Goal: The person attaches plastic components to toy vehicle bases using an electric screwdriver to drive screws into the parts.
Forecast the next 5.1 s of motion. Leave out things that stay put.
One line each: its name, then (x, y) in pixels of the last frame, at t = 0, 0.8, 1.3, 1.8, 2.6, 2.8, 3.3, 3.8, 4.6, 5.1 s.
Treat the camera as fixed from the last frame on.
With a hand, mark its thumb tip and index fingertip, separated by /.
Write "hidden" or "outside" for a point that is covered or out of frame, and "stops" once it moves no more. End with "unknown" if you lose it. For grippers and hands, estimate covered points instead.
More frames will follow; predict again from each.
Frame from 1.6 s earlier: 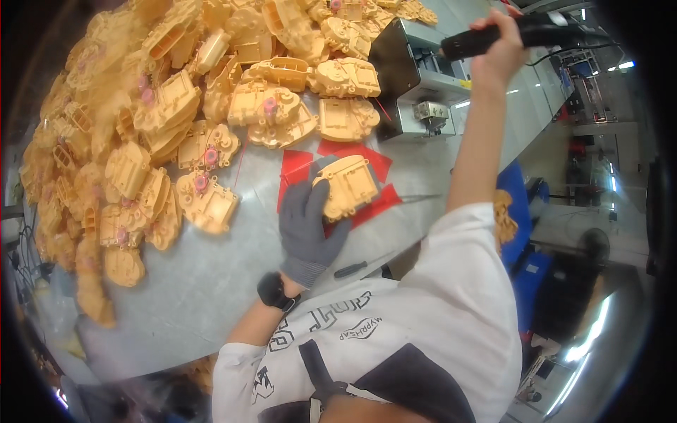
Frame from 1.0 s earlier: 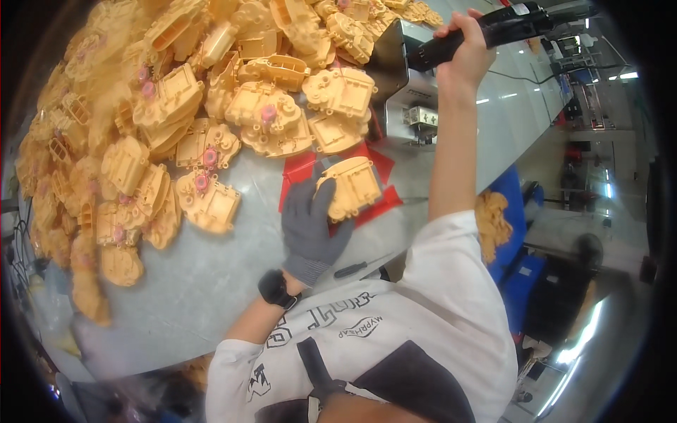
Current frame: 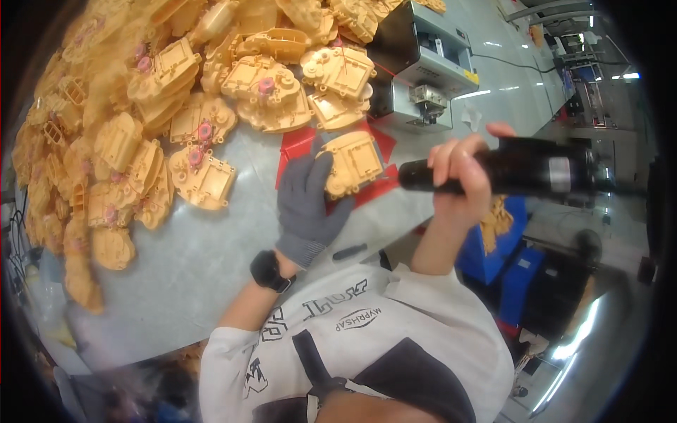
black electric screwdriver: (497, 169) (467, 158) (455, 159) (455, 235) (458, 244) (478, 225) (504, 99) (505, 169) (472, 194) (439, 190)
left hand: (343, 200)/(328, 158) (343, 199)/(330, 158) (341, 197)/(327, 155) (279, 245)/(261, 209) (303, 253)/(301, 250) (272, 180)/(270, 173) (313, 189)/(308, 165) (315, 193)/(316, 168) (309, 194)/(318, 169) (315, 194)/(322, 169)
right hand: (466, 164)/(490, 117) (416, 152)/(442, 115) (424, 155)/(443, 112) (455, 240)/(482, 177) (436, 251)/(455, 197) (461, 224)/(485, 171) (482, 77)/(503, 67) (489, 152)/(516, 111) (443, 195)/(479, 136) (385, 189)/(410, 130)

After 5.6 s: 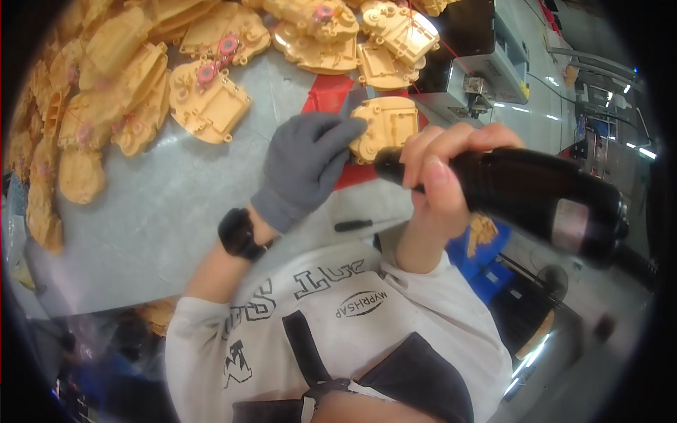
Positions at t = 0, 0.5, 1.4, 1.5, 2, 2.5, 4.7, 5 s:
black electric screwdriver: (502, 190) (517, 183) (545, 139) (540, 129) (526, 103) (524, 103) (525, 338) (534, 313)
yellow plastic toy base: (384, 128) (384, 129) (387, 129) (386, 131) (384, 131) (384, 132) (130, 337) hidden
left hand: (341, 149)/(361, 123) (355, 173)/(362, 126) (357, 169)/(370, 126) (357, 168)/(368, 128) (351, 163)/(364, 127) (352, 163)/(365, 127) (137, 336)/(127, 330) (136, 324)/(128, 322)
right hand: (422, 161)/(481, 131) (498, 173)/(529, 132) (508, 112)/(536, 69) (494, 99)/(523, 64) (469, 79)/(498, 50) (467, 81)/(499, 48) (600, 331)/(593, 331) (610, 341)/(593, 360)

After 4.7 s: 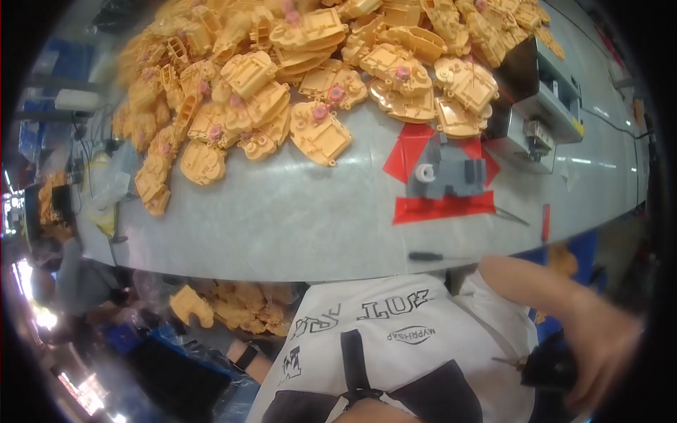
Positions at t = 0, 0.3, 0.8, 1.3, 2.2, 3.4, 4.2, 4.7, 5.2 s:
black electric screwdriver: (555, 368) (552, 309) (531, 413) (593, 364) (565, 415) (575, 213) (560, 193) (591, 137) (569, 215)
yellow plastic toy base: (202, 162) (202, 162) (202, 157) (206, 181) (470, 171) (457, 170) (449, 166) stops
left hand: (198, 309)/(191, 301) (202, 301)/(195, 297) (216, 154)/(185, 148) (218, 191)/(195, 174) (448, 207)/(472, 162) (436, 202)/(443, 153) (432, 209)/(442, 170) (480, 307)/(498, 283) (415, 243)/(418, 219)

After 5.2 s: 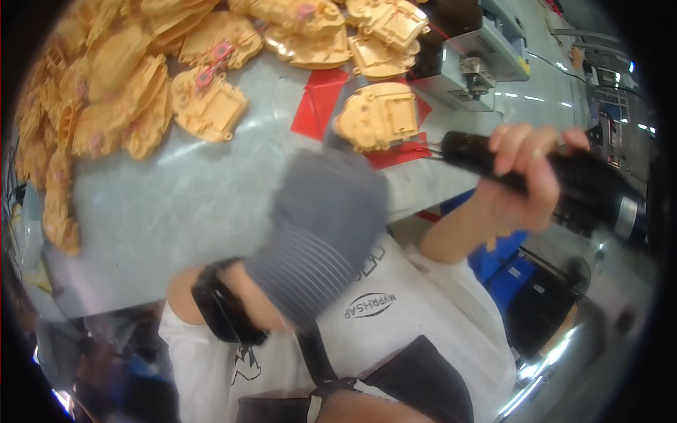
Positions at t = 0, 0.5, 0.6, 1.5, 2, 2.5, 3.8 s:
black electric screwdriver: (545, 178) (522, 178) (518, 171) (510, 180) (536, 171) (562, 112) (515, 66)
yellow plastic toy base: (378, 116) (396, 121) (396, 121) (401, 131) (393, 128) stops
left hand: (359, 215)/(358, 187) (371, 158)/(383, 101) (372, 160)/(383, 102) (372, 171)/(387, 110) (373, 166)/(382, 113) (371, 161)/(379, 105) (374, 159)/(370, 109)
right hand: (538, 162)/(569, 122) (467, 155)/(519, 117) (463, 150)/(513, 111) (454, 168)/(508, 130) (512, 161)/(541, 129) (542, 93)/(556, 89) (428, 55)/(464, 32)

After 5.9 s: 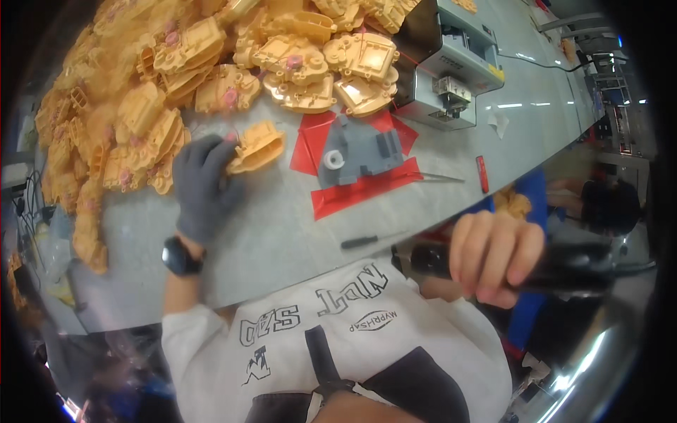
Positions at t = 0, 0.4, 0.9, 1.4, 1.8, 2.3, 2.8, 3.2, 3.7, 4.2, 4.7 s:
black electric screwdriver: (508, 264) (516, 232) (509, 218) (521, 191) (534, 162) (519, 81) (496, 160) (482, 137) (498, 152) (518, 117) (455, 171)
yellow plastic toy base: (254, 148) (370, 148) (364, 148) (360, 147) (373, 139) (359, 148) stops
left hand: (231, 171)/(230, 142) (347, 139)/(338, 114) (357, 146)/(351, 115) (349, 131)/(352, 112) (387, 141)/(378, 87) (350, 185)/(341, 141) (346, 187)/(343, 137) (347, 188)/(342, 139) (343, 187)/(338, 138) (344, 187)/(340, 139) (354, 189)/(347, 141)
right hand: (495, 298)/(513, 282) (497, 256)/(521, 221) (495, 240)/(516, 204) (521, 210)/(540, 153) (535, 152)/(550, 118) (494, 69)/(511, 59) (440, 147)/(480, 110) (424, 134)/(457, 103) (469, 137)/(492, 105) (488, 102)/(509, 83) (389, 174)/(421, 126)

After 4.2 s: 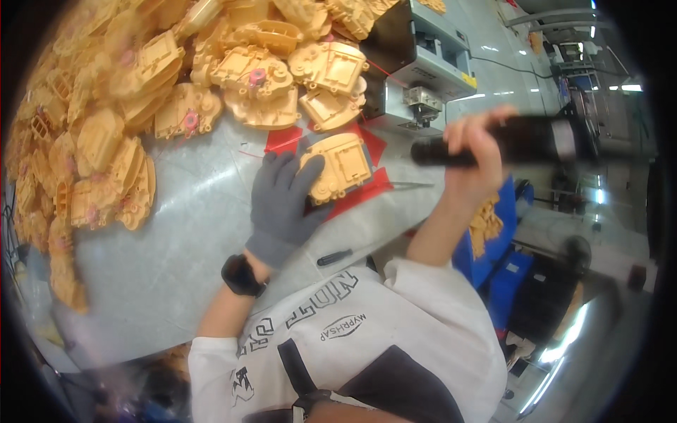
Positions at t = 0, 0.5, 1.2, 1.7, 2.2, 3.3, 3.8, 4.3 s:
black electric screwdriver: (502, 143) (444, 210) (433, 205) (507, 104) (456, 134) (429, 104) (518, 189) (491, 190)
yellow plastic toy base: (336, 167) (339, 168) (332, 162) (336, 164) (336, 169) (329, 167) (176, 370) hidden
left hand: (320, 204)/(317, 159) (331, 207)/(323, 161) (324, 205)/(317, 159) (322, 204)/(317, 159) (326, 205)/(317, 165) (337, 194)/(309, 154) (181, 376)/(172, 365) (82, 219)/(45, 214)
right hand: (474, 128)/(496, 107) (376, 211)/(411, 163) (358, 203)/(389, 157) (480, 92)/(497, 80) (384, 133)/(414, 65) (396, 108)/(421, 75) (540, 186)/(550, 167) (498, 176)/(509, 149)

